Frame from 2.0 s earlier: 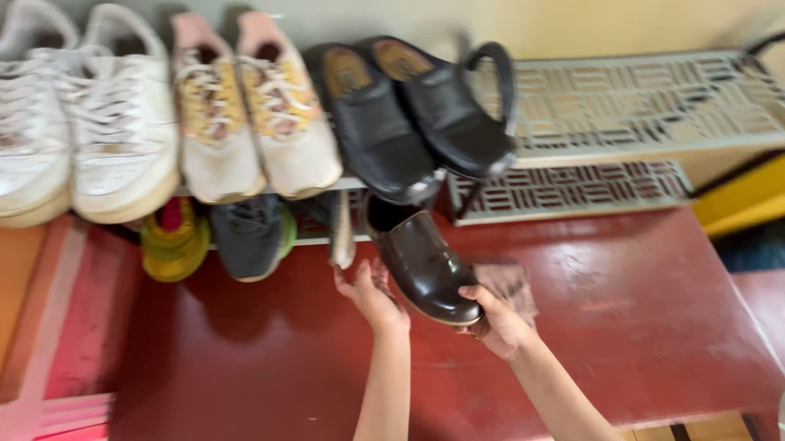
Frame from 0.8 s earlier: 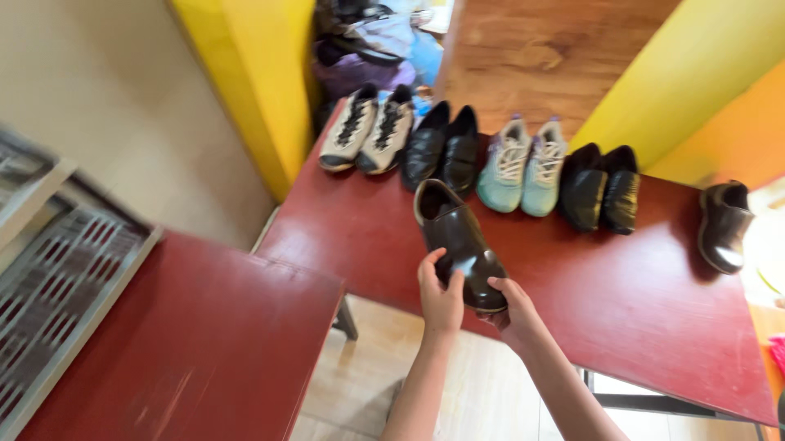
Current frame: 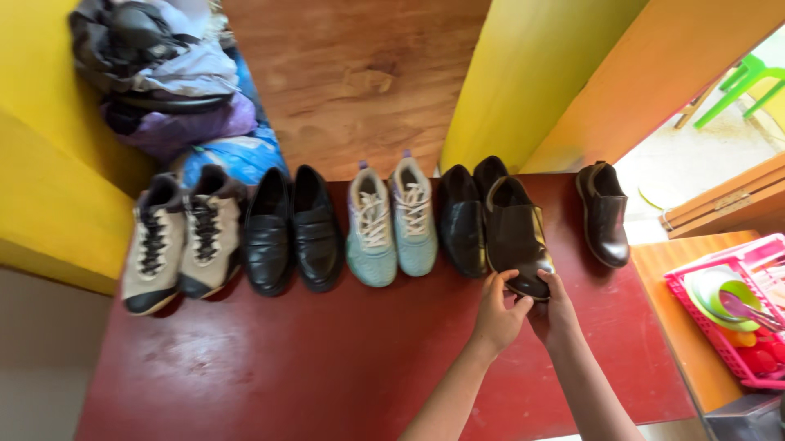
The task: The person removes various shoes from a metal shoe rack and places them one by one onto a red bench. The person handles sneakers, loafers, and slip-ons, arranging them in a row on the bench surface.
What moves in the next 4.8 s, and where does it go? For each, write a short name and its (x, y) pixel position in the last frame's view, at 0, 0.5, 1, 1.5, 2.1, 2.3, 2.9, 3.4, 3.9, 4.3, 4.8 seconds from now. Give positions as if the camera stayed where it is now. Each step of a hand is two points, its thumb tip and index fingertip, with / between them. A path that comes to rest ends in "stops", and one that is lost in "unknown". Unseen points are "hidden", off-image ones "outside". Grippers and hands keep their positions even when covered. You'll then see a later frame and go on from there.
dark brown slip-on shoe: (518, 239) (568, 207) (566, 192) (566, 192) hidden hidden hidden hidden hidden hidden hidden
left hand: (528, 300)/(516, 273) (584, 265)/(561, 253) (555, 243)/(537, 234) (513, 239)/(477, 216) outside outside outside outside outside outside outside
right hand: (544, 270)/(531, 269) (585, 240)/(571, 251) (571, 243)/(582, 238) (514, 218)/(520, 194) (286, 409)/(276, 357) outside outside outside outside outside outside

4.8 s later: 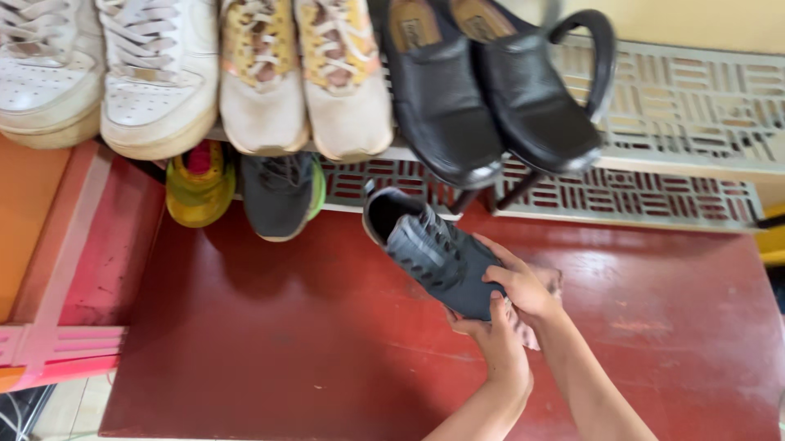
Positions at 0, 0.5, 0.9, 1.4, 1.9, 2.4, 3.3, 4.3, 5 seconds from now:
gray sneaker with heel loop: (435, 255) (656, 370) outside outside outside outside stops
gray sneaker with loose laces: (278, 196) (278, 196) (278, 196) (278, 196) (278, 196) (278, 196) (278, 196) (277, 195) (406, 243)
left hand: (497, 296)/(452, 302) outside/(634, 413) outside outside/(783, 436) outside/(771, 419) outside (610, 373)/(574, 321) (282, 225)/(260, 224) (425, 295)/(404, 281)
right hand: (486, 275)/(472, 240) (715, 421)/(692, 361) outside outside outside outside (625, 390)/(632, 351) (385, 251)/(394, 226) (449, 261)/(443, 243)

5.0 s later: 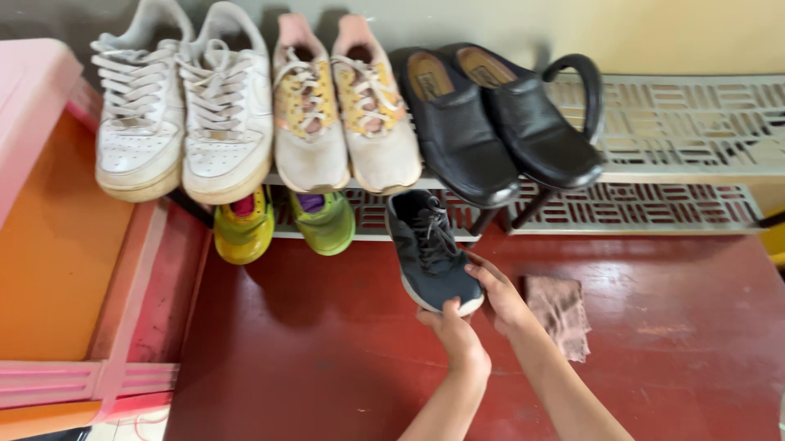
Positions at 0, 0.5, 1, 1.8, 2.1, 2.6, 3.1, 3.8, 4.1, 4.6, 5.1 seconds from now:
gray sneaker with loose laces: (432, 255) (570, 321) (783, 387) outside outside outside stops
left hand: (454, 300)/(431, 292) (599, 376)/(560, 359) outside/(724, 413) outside outside/(780, 353) outside outside (641, 350)/(598, 309) (512, 302)/(461, 286) (349, 255)/(330, 261) (337, 242)/(331, 243)
right hand: (471, 266)/(462, 253) (610, 337)/(589, 314) outside/(773, 404) outside outside outside outside (680, 381)/(687, 347) (578, 336)/(592, 296) (439, 284)/(455, 253) (423, 276)/(437, 251)

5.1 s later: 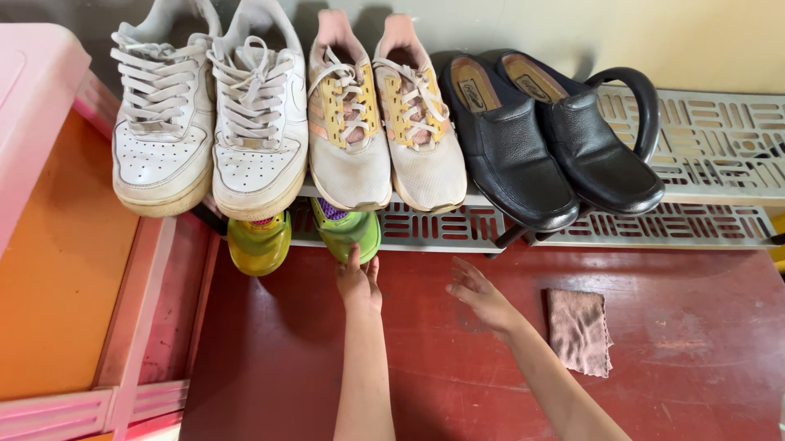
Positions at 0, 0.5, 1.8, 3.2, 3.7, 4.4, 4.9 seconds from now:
green sneaker with purple tongue: (347, 233) (379, 246) outside outside stops
left hand: (354, 246)/(343, 245) (404, 266)/(378, 277) outside outside outside (598, 347)/(558, 307) (385, 257)/(335, 233)
right hand: (448, 286)/(458, 259) (471, 278)/(466, 265) outside outside outside (649, 354)/(649, 317) (439, 268)/(447, 227)

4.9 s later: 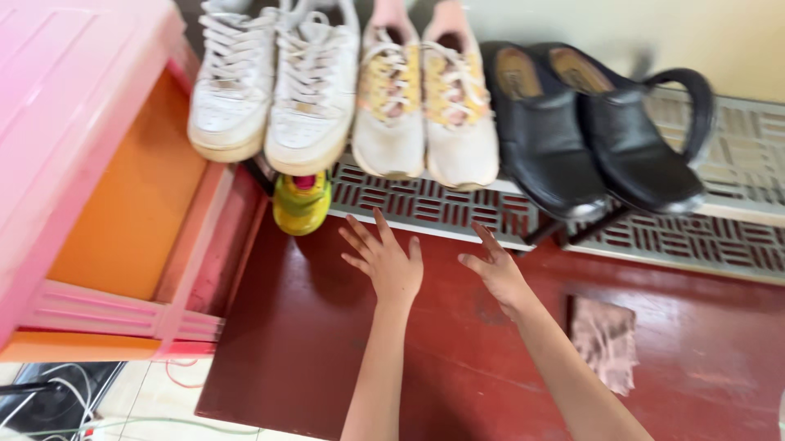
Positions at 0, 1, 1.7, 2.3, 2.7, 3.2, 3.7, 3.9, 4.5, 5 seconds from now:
yellow sneaker with pink tongue: (302, 201) (330, 215) (454, 266) (682, 431) outside outside outside outside outside outside
left hand: (414, 240)/(374, 211) (341, 221)/(311, 234) (455, 316)/(436, 306) (644, 434)/(608, 402) outside outside outside outside outside outside
right hand: (462, 258)/(477, 224) (402, 225)/(417, 203) (470, 282)/(471, 246) outside/(676, 407) outside outside outside outside outside outside

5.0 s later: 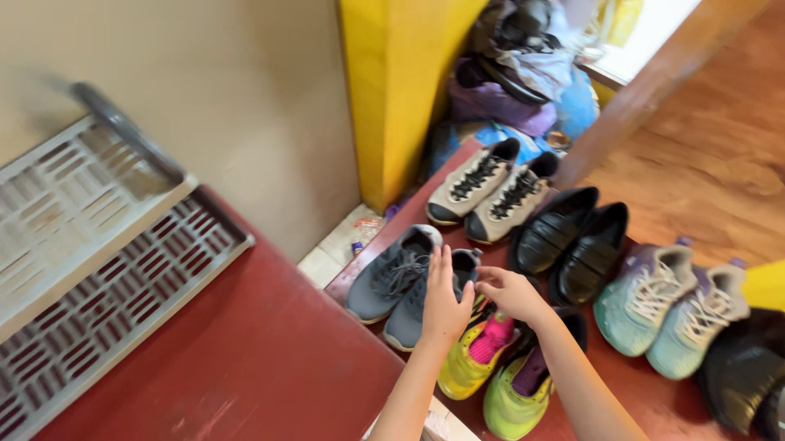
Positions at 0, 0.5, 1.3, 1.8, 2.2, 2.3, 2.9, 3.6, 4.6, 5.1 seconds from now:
left hand: (472, 285)/(445, 245) (317, 318)/(262, 298) outside outside outside outside outside outside outside outside
right hand: (482, 285)/(479, 272) (341, 312)/(341, 293) outside outside outside outside outside outside outside outside

